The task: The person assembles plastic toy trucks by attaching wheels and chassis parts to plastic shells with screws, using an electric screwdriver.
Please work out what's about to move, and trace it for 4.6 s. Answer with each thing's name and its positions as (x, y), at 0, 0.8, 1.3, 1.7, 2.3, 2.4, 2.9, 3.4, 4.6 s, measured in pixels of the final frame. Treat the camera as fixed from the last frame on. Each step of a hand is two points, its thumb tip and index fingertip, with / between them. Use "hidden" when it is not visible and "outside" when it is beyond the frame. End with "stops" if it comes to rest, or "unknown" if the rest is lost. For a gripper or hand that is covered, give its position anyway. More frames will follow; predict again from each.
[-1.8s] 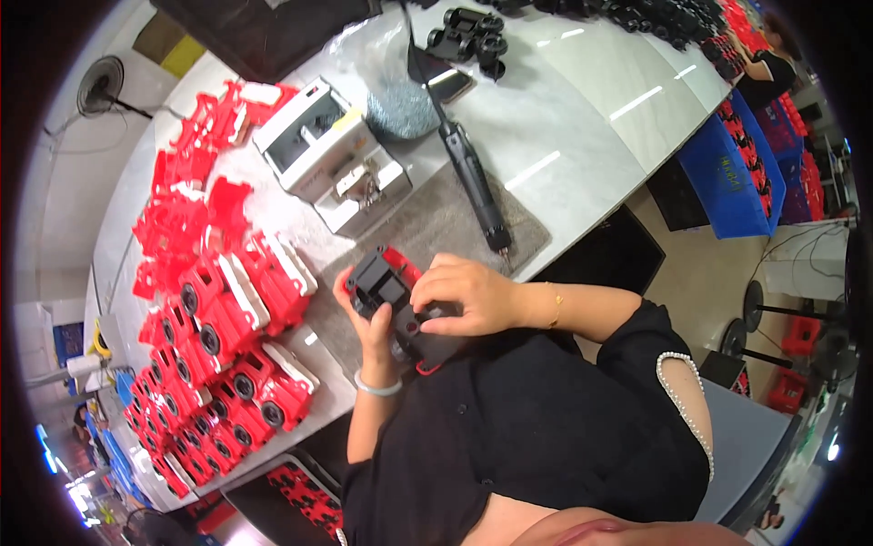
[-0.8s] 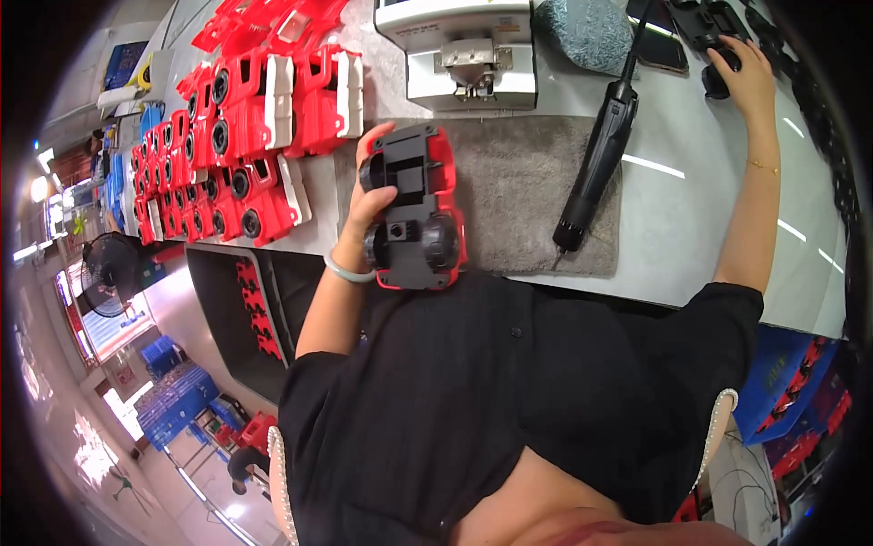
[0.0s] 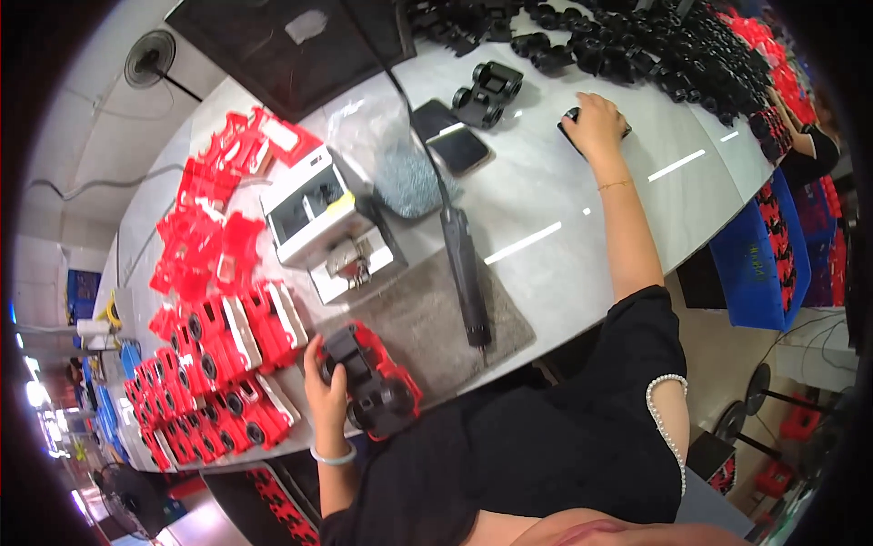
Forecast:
red plastic truck shell: (386, 369) (374, 366) (372, 373) (367, 364) (384, 351) (381, 352) (383, 367) (370, 373) (375, 363)
black truck chassis with wheels: (364, 384) (358, 392) (355, 392) (341, 370) (369, 375) (368, 376) (368, 384) (371, 386) (374, 364)
black toy wheel: hidden hidden hidden (513, 21) (483, 302) (455, 328) (397, 342) (403, 356) (379, 326)
small black wheeled chassis part: (589, 128) (635, 103) stops
left hand: (336, 370)/(315, 339) (330, 377)/(314, 362) (329, 379)/(313, 366) (326, 366)/(296, 346) (336, 373)/(320, 341) (336, 369)/(319, 346) (358, 366)/(326, 338) (373, 366)/(333, 348) (369, 354)/(330, 320)
right hand: (562, 117)/(572, 94) (522, 29)/(519, 21) (508, 30)/(521, 18) (507, 29)/(521, 14) (489, 323)/(470, 274) (459, 354)/(437, 308) (403, 368)/(387, 313) (411, 385)/(389, 333) (398, 415)/(372, 372)

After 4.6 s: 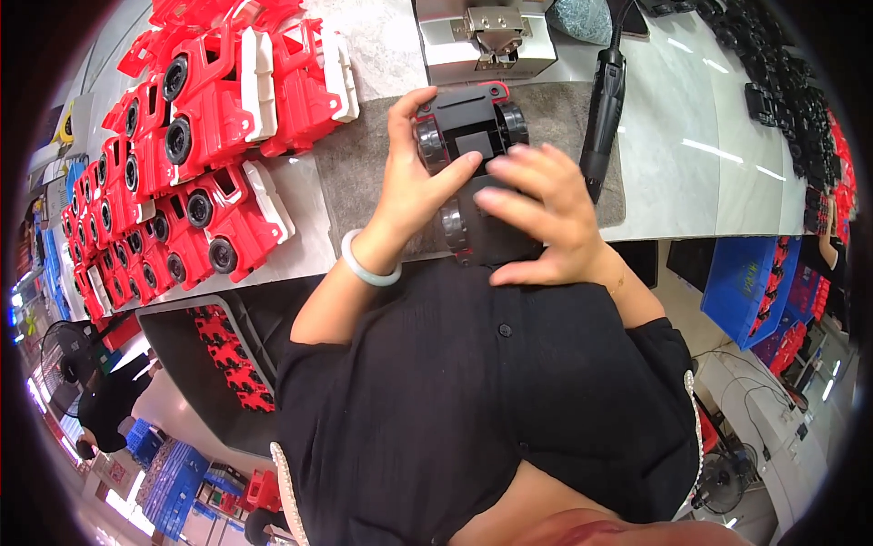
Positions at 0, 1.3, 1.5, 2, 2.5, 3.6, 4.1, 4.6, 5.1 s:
red plastic truck shell: (480, 171) (496, 179) (498, 179) (474, 182) (488, 177) (475, 227) (464, 210) (422, 207) (452, 214)
black truck chassis with wheels: (477, 171) (490, 174) (494, 176) (492, 171) (563, 146) (568, 171) (592, 145) (474, 210) (438, 214)
black toy wheel: (513, 124) (523, 130) (526, 132) (527, 126) (556, 124) (594, 137) (560, 148) (521, 162) (468, 170)
left hand: (475, 154)/(432, 89) (485, 155)/(454, 95) (489, 161)/(458, 96) (482, 137)/(458, 89) (482, 225)/(443, 88) (461, 235)/(482, 197) (486, 222)/(482, 200) (357, 170)/(375, 102) (412, 178)/(410, 120)
right hand: (498, 254)/(500, 181) (503, 243)/(492, 246) (503, 249)/(491, 250) (502, 238)/(490, 199) (582, 197)/(585, 148) (584, 198)/(585, 170) (605, 173)/(610, 148) (495, 254)/(491, 230) (516, 141)/(504, 95)

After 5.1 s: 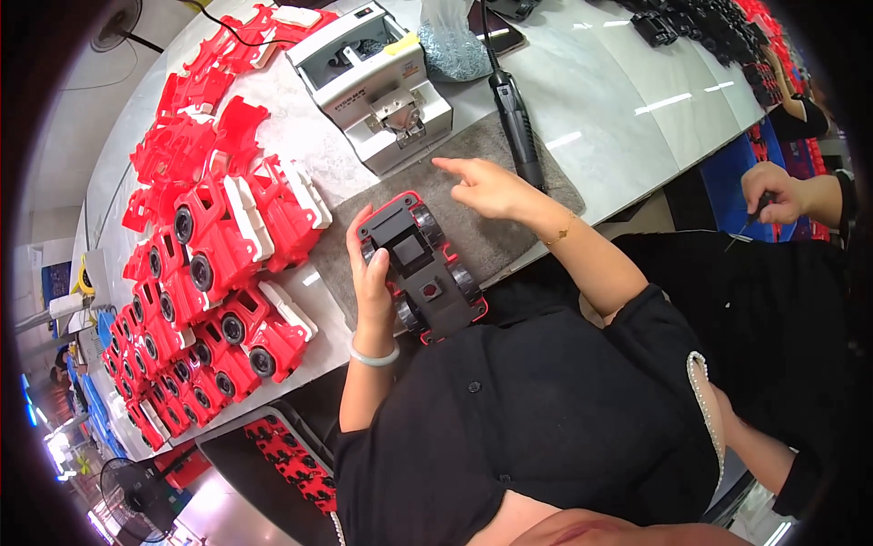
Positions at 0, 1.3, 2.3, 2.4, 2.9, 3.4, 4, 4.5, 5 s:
red plastic truck shell: (430, 266) (426, 261) (401, 288) (402, 285) (402, 287) stops
black truck chassis with wheels: (419, 270) (418, 263) (390, 295) (391, 292) (389, 296) (388, 302) stops
black toy wheel: (427, 227) (417, 220) (392, 251) (394, 249) (392, 252) stops
left hand: (384, 249)/(370, 207) (405, 249)/(371, 219) (369, 284)/(340, 246) (370, 284)/(342, 244) (367, 290)/(344, 248) stops
right hand: (458, 188)/(435, 157) (471, 308)/(456, 289) (432, 157)/(433, 155) (431, 158)/(429, 155) (376, 90)/(371, 69) (414, 237)/(398, 201) (409, 235)/(397, 200) unknown

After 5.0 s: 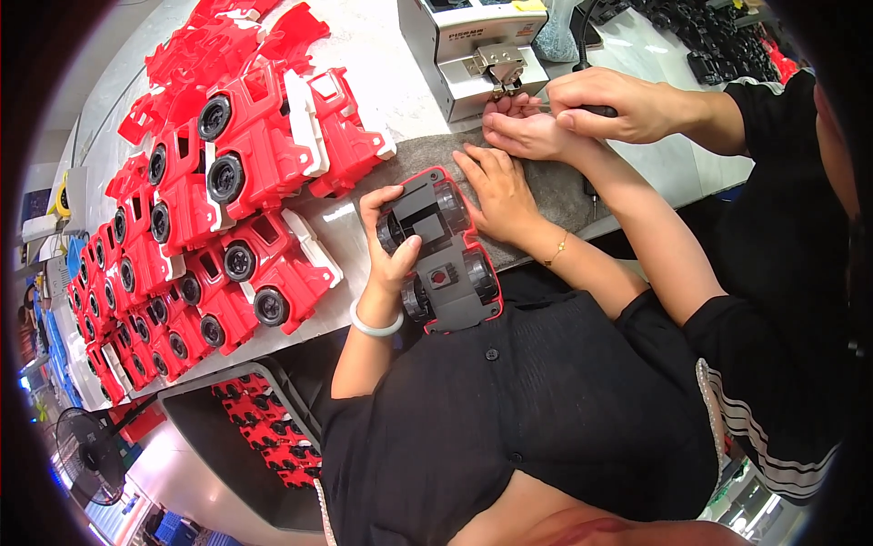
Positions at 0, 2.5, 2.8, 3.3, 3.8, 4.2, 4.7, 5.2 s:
right hand: (462, 194)/(459, 153) outside (614, 141)/(603, 128) (464, 103)/(495, 89) (462, 108)/(463, 102) (476, 89)/(469, 89) (435, 59)/(450, 55) (481, 65)/(482, 67)

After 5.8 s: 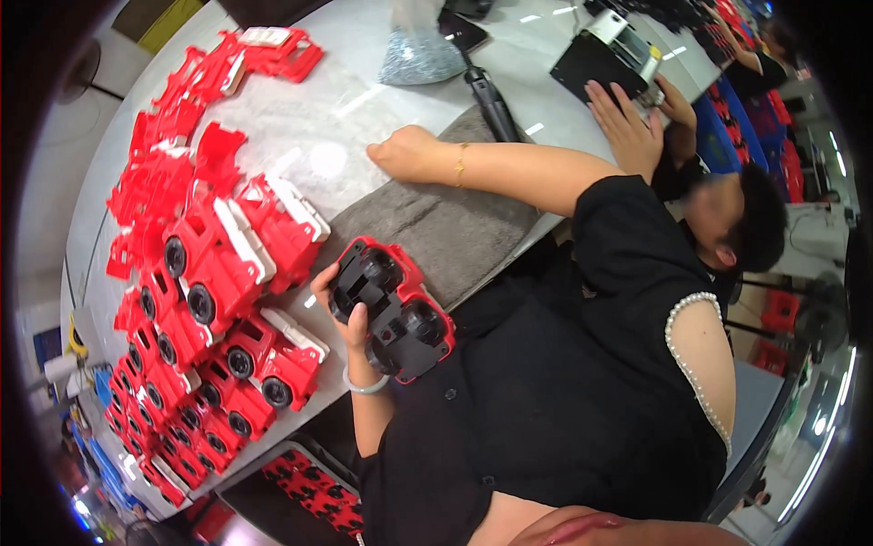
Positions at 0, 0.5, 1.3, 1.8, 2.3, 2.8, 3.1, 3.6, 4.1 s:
right hand: (388, 158)/(387, 155) (407, 103)/(409, 110) (609, 8)/outside (297, 172)/(290, 172) (376, 108)/(370, 104) (386, 153)/(393, 152) (406, 131)/(407, 126) (416, 155)/(412, 147) (405, 134)/(403, 129)

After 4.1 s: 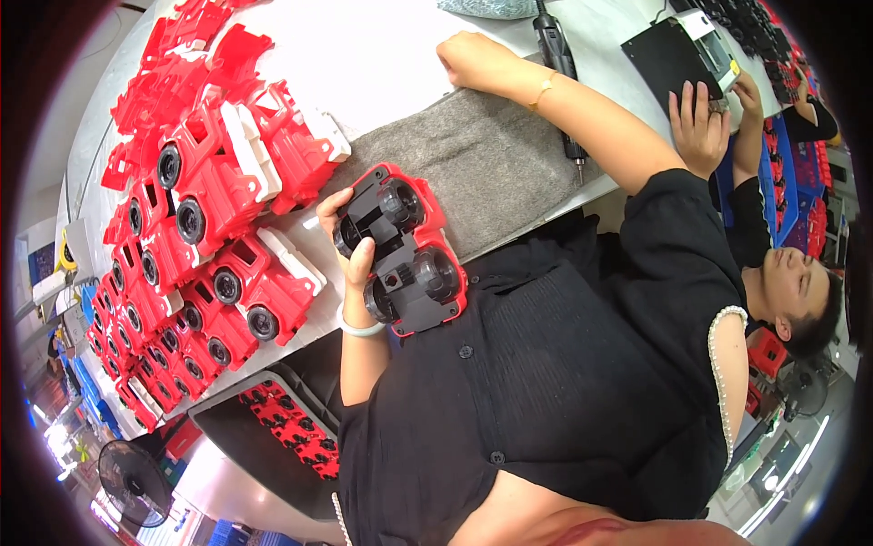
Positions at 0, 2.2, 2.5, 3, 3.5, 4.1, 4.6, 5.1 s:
red plastic truck shell: (423, 239) (421, 233) (412, 238) (422, 227) (441, 210) stops
black truck chassis with wheels: (396, 253) (386, 249) (383, 256) (395, 244) (426, 218) (423, 212) (429, 213) (431, 213)
black toy wheel: (400, 203) (392, 202) (384, 209) (397, 193) (440, 171) (426, 167) stops
clear plastic bag of screws: (488, 7) (488, 7) (488, 7) (488, 7) outside outside stops
left hand: (369, 242)/(347, 193) (361, 234)/(347, 186) (355, 242)/(338, 198) (366, 230)/(352, 182) (394, 192)/(372, 152) (370, 190)/(372, 157) (375, 190)/(370, 158) (377, 193)/(369, 158)
right hand: (452, 64)/(451, 59) (725, 30)/(729, 30) (555, 346)/(531, 366) (602, 449)/(582, 480) outside outside outside outside

